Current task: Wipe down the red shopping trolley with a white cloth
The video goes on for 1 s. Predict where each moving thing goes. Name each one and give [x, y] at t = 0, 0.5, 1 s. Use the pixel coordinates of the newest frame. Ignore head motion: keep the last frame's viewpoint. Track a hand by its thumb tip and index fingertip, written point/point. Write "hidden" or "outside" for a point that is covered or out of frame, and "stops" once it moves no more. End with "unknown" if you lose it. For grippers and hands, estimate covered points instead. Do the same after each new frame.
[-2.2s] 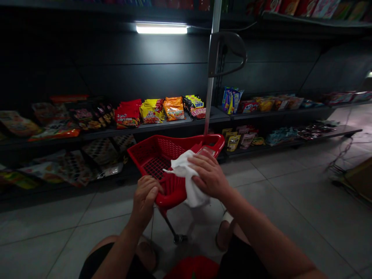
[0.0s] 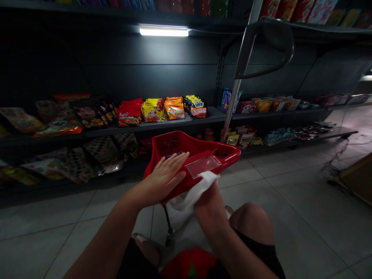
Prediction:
white cloth: [193, 192] [156, 215] hidden
left hand: [185, 172]/[188, 155] [175, 158]/[175, 143] [171, 157]/[174, 144]
right hand: [204, 180]/[197, 173] [166, 202]/[169, 185] unknown

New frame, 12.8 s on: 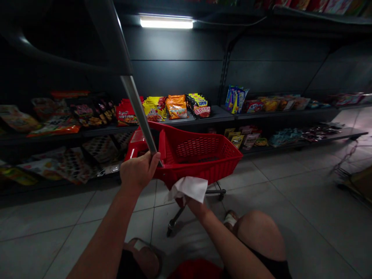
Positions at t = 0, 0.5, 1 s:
white cloth: [189, 188] [212, 182] [234, 175]
left hand: [157, 155]/[150, 158] [150, 162]/[141, 166] [147, 163]/[137, 169]

